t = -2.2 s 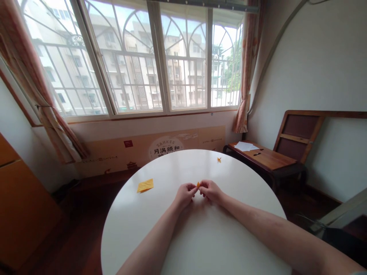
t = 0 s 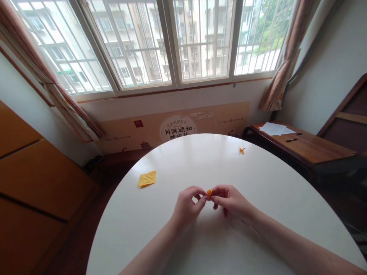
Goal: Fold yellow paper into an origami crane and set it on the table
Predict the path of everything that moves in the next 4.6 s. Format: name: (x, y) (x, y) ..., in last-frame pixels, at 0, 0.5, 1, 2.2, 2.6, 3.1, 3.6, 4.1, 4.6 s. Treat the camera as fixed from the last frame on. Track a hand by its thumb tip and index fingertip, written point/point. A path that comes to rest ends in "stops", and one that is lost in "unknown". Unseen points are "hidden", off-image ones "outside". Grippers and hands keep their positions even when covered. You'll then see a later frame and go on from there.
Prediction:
right hand: (208, 198)/(207, 198) (208, 201)/(207, 202) (210, 199)/(209, 202) (211, 194)/(220, 196) (211, 195)/(215, 196) (211, 195)/(212, 194) (211, 196)/(212, 197) (211, 195)/(211, 196) (211, 196)/(216, 194)

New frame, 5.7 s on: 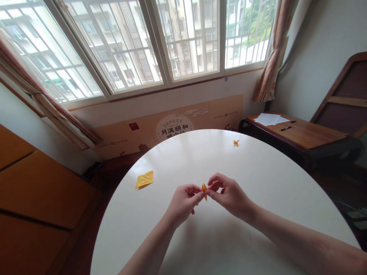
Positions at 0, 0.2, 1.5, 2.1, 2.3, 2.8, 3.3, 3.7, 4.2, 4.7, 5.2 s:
left hand: (208, 193)/(206, 196) (207, 193)/(205, 198) (208, 193)/(207, 195) (208, 199)/(205, 202) (209, 201)/(208, 203) (210, 201)/(210, 203) (205, 193)/(201, 191) (204, 192)/(204, 190) (204, 193)/(205, 192) (203, 194)/(206, 192) (202, 193)/(204, 195)
right hand: (207, 192)/(209, 189) (207, 192)/(209, 189) (204, 190)/(207, 196) (205, 195)/(199, 193) (206, 198)/(200, 195) (207, 200)/(208, 201) (203, 192)/(206, 191) (205, 191)/(211, 189) (207, 192)/(209, 191) (209, 193)/(210, 194) (207, 192)/(209, 191)

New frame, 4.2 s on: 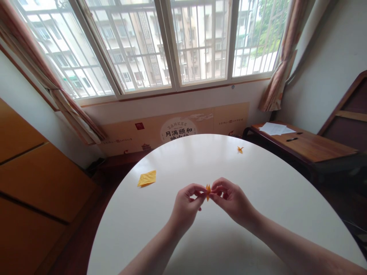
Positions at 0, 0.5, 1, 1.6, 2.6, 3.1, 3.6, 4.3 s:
left hand: (207, 195)/(208, 194) (206, 196)/(209, 195) (205, 195)/(206, 198) (208, 197)/(205, 196) (208, 194)/(207, 199) (211, 196)/(208, 204) (211, 195)/(208, 201) (207, 191)/(206, 197)
right hand: (210, 195)/(213, 194) (211, 196)/(213, 197) (210, 195)/(212, 194) (211, 197)/(209, 198) (213, 191)/(212, 192) (208, 197)/(210, 203) (208, 195)/(209, 200) (211, 197)/(211, 198)

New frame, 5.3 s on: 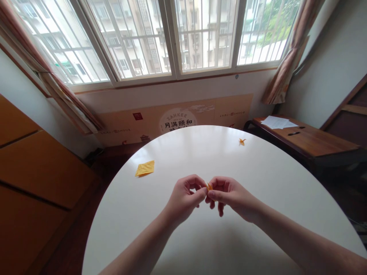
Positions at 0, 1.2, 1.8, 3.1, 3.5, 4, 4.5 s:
partly folded yellow paper crane: (209, 189) (210, 189) (208, 186) (210, 204) (213, 188) (211, 193) (211, 194)
left hand: (209, 191)/(208, 193) (210, 190)/(209, 194) (204, 182)/(204, 189) (203, 208)/(207, 209) (203, 187)/(201, 189) (206, 190)/(206, 193) (204, 187)/(207, 187)
right hand: (207, 195)/(209, 196) (208, 196)/(208, 198) (208, 189)/(206, 192) (217, 207)/(213, 211) (213, 194)/(214, 196) (209, 187)/(208, 196) (209, 195)/(214, 199)

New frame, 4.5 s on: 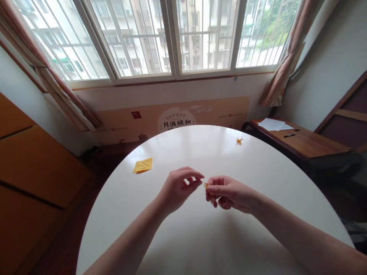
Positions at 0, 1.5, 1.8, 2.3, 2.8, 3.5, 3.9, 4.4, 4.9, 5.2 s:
left hand: (201, 181)/(203, 182) (199, 180)/(195, 183) (201, 179)/(200, 180) (208, 186)/(206, 187) (208, 188)/(206, 189) (207, 185)/(206, 188) (206, 185)/(205, 184) (202, 184)/(203, 184) (202, 185)/(204, 187) (203, 186)/(207, 189)
right hand: (206, 189)/(210, 194) (203, 189)/(206, 194) (206, 185)/(208, 191) (207, 186)/(209, 196) (207, 187)/(208, 197) (207, 186)/(208, 195) (206, 186)/(208, 195) (206, 183)/(206, 190) (206, 186)/(204, 187) (207, 186)/(206, 186)

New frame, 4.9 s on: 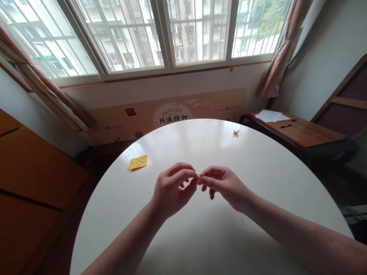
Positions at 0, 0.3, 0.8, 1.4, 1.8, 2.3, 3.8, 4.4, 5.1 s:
partly folded yellow paper crane: (200, 177) (201, 176) (203, 178) (204, 171) (202, 174) (198, 175) (199, 176) (202, 184) (203, 184)
left hand: (195, 180)/(198, 181) (196, 180)/(200, 183) (197, 184)/(202, 184) (196, 172)/(199, 174) (203, 177)/(203, 179) (196, 174)/(196, 176) (199, 178)/(199, 183) (203, 178)/(200, 182) (203, 182)/(200, 184)
right hand: (200, 180)/(198, 181) (200, 180)/(199, 180) (202, 180)/(203, 183) (204, 174)/(202, 176) (201, 177)/(204, 177) (199, 178)/(199, 178) (199, 178)/(200, 181) (201, 181)/(201, 188) (201, 183)/(203, 188)

